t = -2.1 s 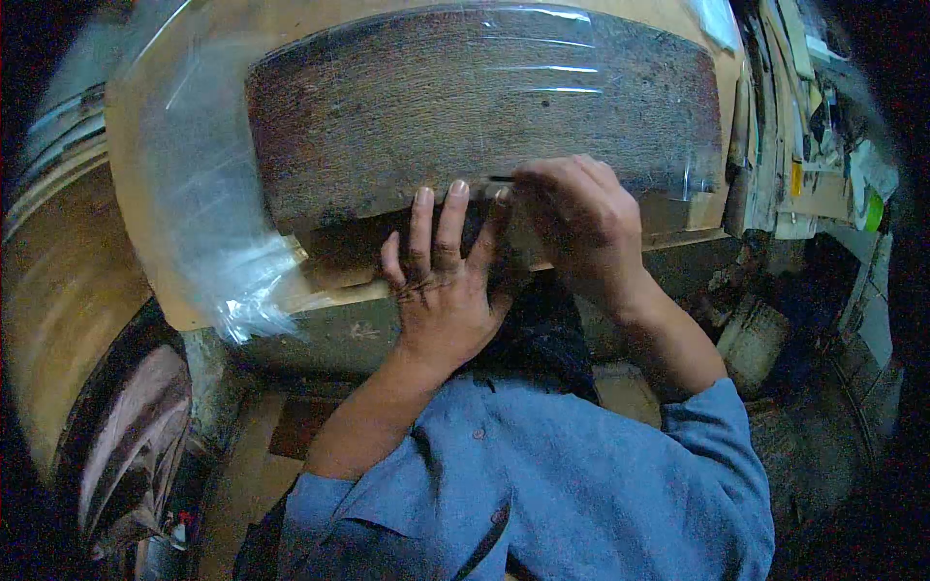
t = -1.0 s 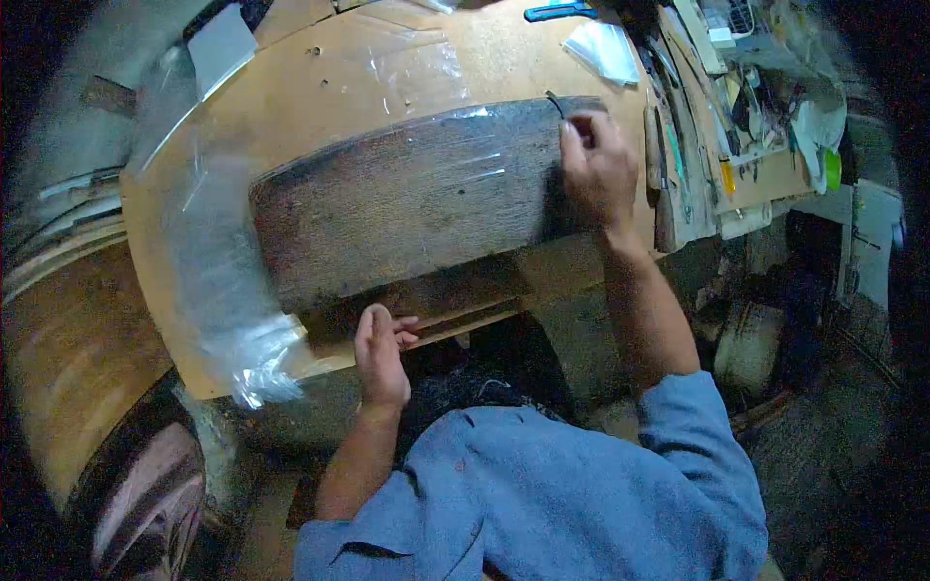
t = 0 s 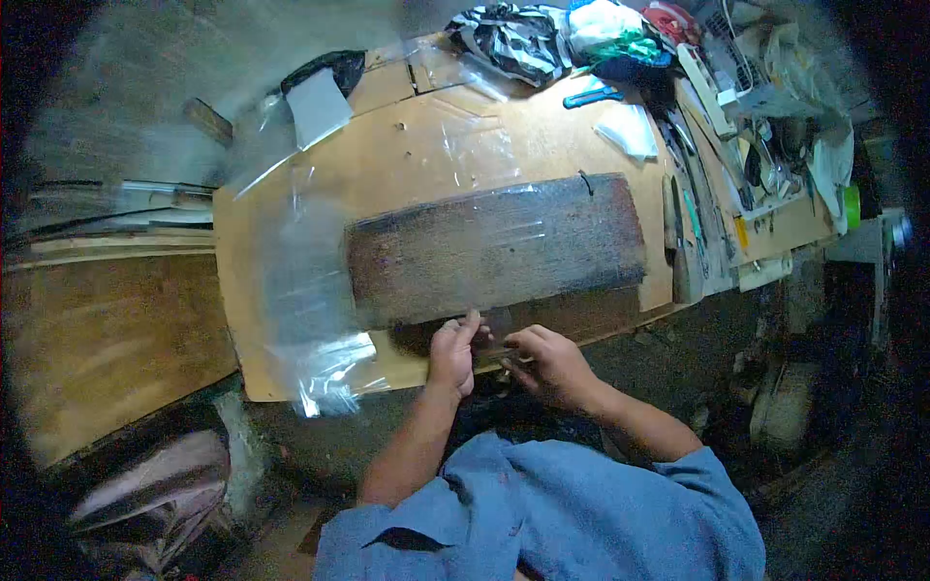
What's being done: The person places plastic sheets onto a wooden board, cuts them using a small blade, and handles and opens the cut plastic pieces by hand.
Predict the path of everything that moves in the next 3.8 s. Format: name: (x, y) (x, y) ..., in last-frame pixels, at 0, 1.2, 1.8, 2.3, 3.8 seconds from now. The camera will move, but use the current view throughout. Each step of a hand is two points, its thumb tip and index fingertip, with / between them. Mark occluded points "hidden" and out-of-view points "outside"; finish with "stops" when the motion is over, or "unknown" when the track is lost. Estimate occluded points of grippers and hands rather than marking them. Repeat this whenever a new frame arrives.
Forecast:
clear plastic sheet: (480, 254) (307, 292) hidden hidden hidden
clear plastic sheet: hidden (479, 299) (469, 243) (484, 250) (495, 279)
left hand: (472, 311)/(478, 322) (221, 311)/(227, 284) (448, 306)/(434, 262) (448, 285)/(434, 242) (501, 352)/(515, 354)
right hand: (514, 361)/(514, 341) (477, 318)/(476, 317) (514, 187)/(528, 173) (501, 322)/(505, 277) (522, 401)/(516, 373)

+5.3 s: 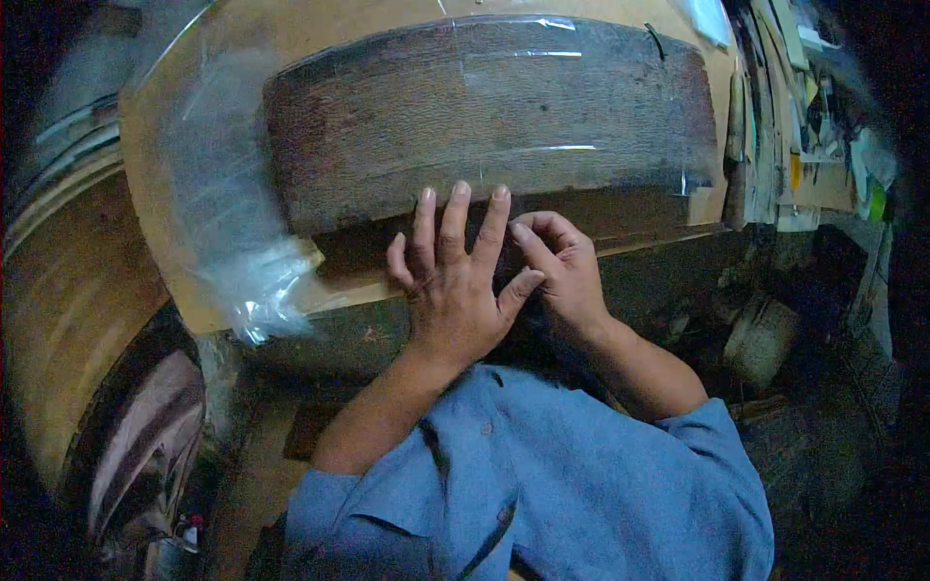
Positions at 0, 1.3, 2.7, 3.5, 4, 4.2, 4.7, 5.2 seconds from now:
small dark blade: (655, 41) (655, 41) (501, 177) (633, 88) (655, 47) (659, 54) stops
clear plastic sheet: (494, 123) (494, 123) (494, 123) (494, 123) (494, 123) (464, 116) (263, 148) (138, 239)
right hand: (517, 229)/(511, 231) (672, 103)/(679, 90) (528, 197)/(523, 170) (650, 102)/(651, 89) (672, 54)/(676, 49) (675, 90)/(680, 80) (590, 251)/(596, 234) (528, 287)/(532, 267)

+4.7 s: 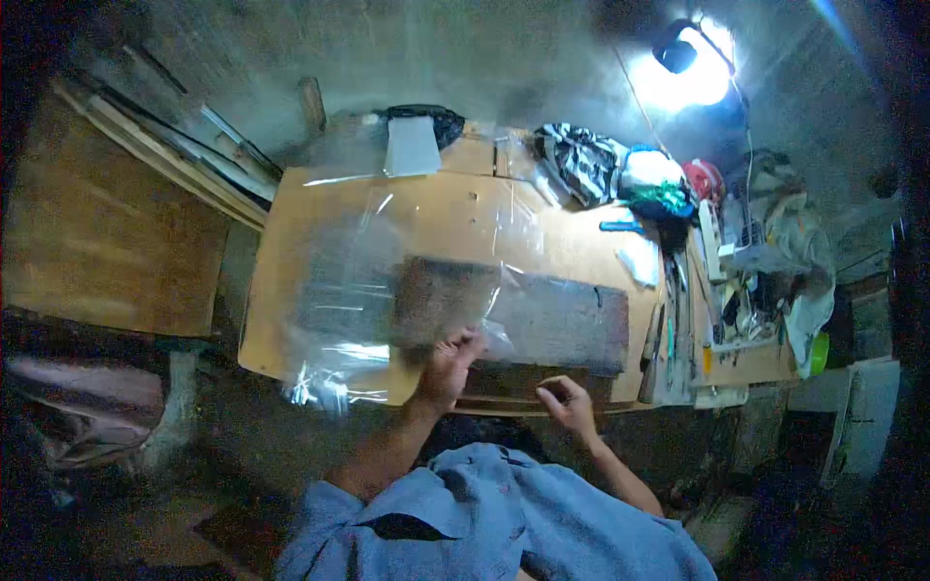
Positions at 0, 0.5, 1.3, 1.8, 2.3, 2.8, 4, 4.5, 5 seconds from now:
clear plastic sheet: (458, 290) (356, 280) (316, 301) (348, 285) (348, 285) (348, 285) hidden hidden hidden
small clear plastic bag: (549, 190) (549, 190) (549, 190) (549, 190) (549, 190) (550, 189) (529, 387) (540, 375) (560, 402)
left hand: (482, 340)/(486, 344) (289, 303)/(285, 288) (335, 347)/(307, 321) (367, 310)/(330, 288) (365, 303)/(331, 281) (379, 386)/(344, 355) (515, 377)/(507, 380) (499, 395)/(491, 390) (534, 382)/(531, 360)
right hand: (539, 391)/(544, 385) (504, 401)/(508, 393) (506, 400)/(505, 391) (522, 407)/(526, 398) (539, 376)/(543, 366) (565, 198)/(575, 186) (592, 405)/(593, 389) (631, 372)/(634, 364) (638, 428)/(636, 412)

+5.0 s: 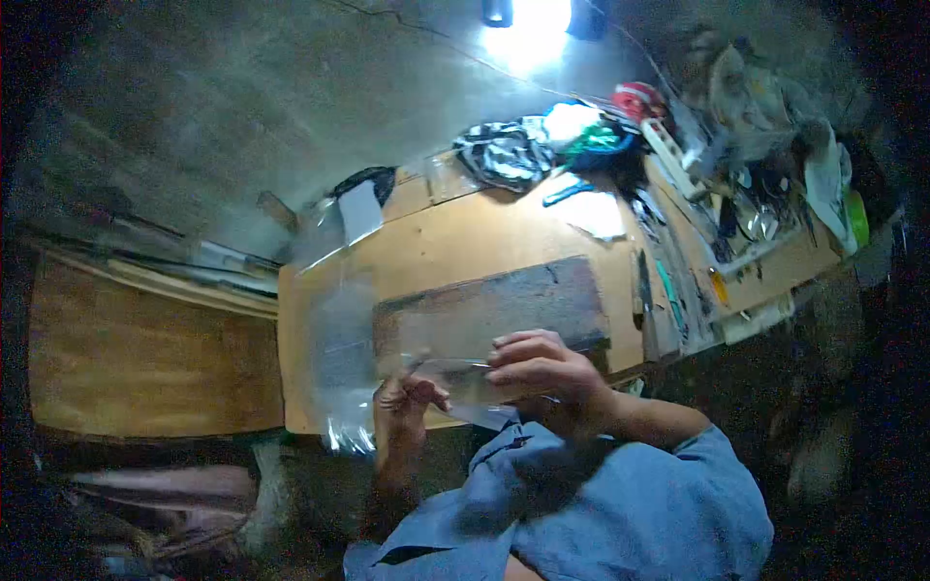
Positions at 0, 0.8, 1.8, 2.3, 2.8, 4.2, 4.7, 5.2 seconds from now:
small clear plastic bag: (465, 392) (439, 408) (446, 411) (450, 412) (443, 403) (478, 404) (496, 418) (480, 416)
left hand: (424, 379)/(425, 361) (394, 395)/(402, 377) (415, 399)/(406, 373) (429, 395)/(412, 366) (438, 376)/(422, 348) (460, 388)/(454, 367) (484, 393)/(486, 387) (462, 395)/(462, 397)
right hand: (514, 404)/(493, 388) (635, 413)/(566, 452) (684, 476)/(590, 478) (702, 441)/(629, 472) (691, 420)/(632, 446) (582, 407)/(580, 407) (500, 418)/(491, 373) (508, 397)/(504, 388)

